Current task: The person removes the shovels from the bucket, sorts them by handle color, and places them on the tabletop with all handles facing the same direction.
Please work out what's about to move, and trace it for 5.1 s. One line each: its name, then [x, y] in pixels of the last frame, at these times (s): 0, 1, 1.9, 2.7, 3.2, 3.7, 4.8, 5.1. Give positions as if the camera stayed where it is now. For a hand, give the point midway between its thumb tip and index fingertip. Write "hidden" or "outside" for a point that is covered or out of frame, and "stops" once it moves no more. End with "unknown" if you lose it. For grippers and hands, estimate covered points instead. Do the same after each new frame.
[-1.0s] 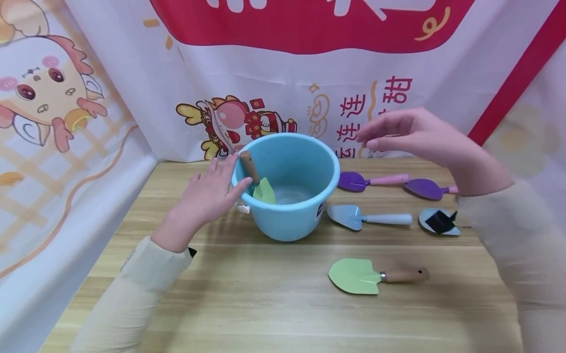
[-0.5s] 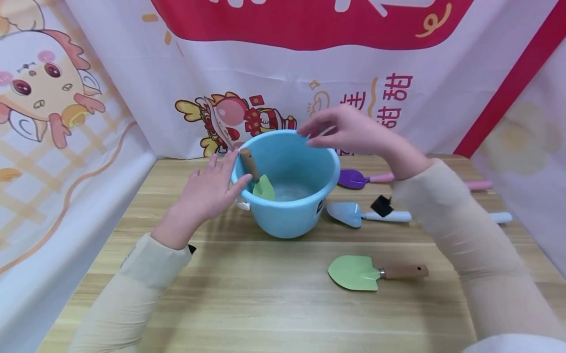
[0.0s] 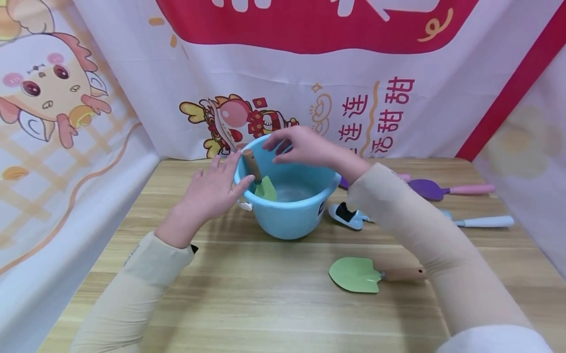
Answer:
green shovel with wooden handle: [259, 179] [260, 180] [269, 181] [276, 179] [281, 163] [295, 145] [346, 131] [367, 136]
right hand: [264, 155] [246, 163] [256, 163] [269, 158] [280, 135] [305, 114] [385, 98] [414, 101]

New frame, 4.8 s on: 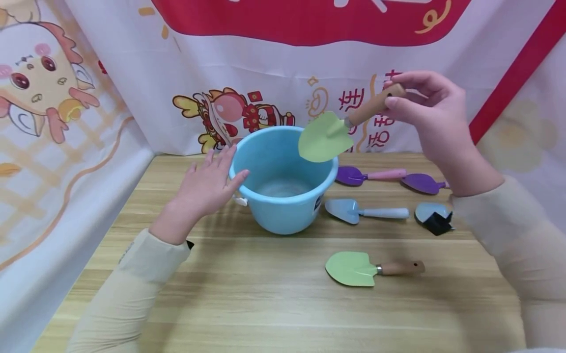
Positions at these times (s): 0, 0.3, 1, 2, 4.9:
green shovel with wooden handle: [346, 124] [367, 129] [422, 160] [461, 211] [476, 272]
right hand: [385, 90] [415, 93] [474, 138] [514, 199] unknown

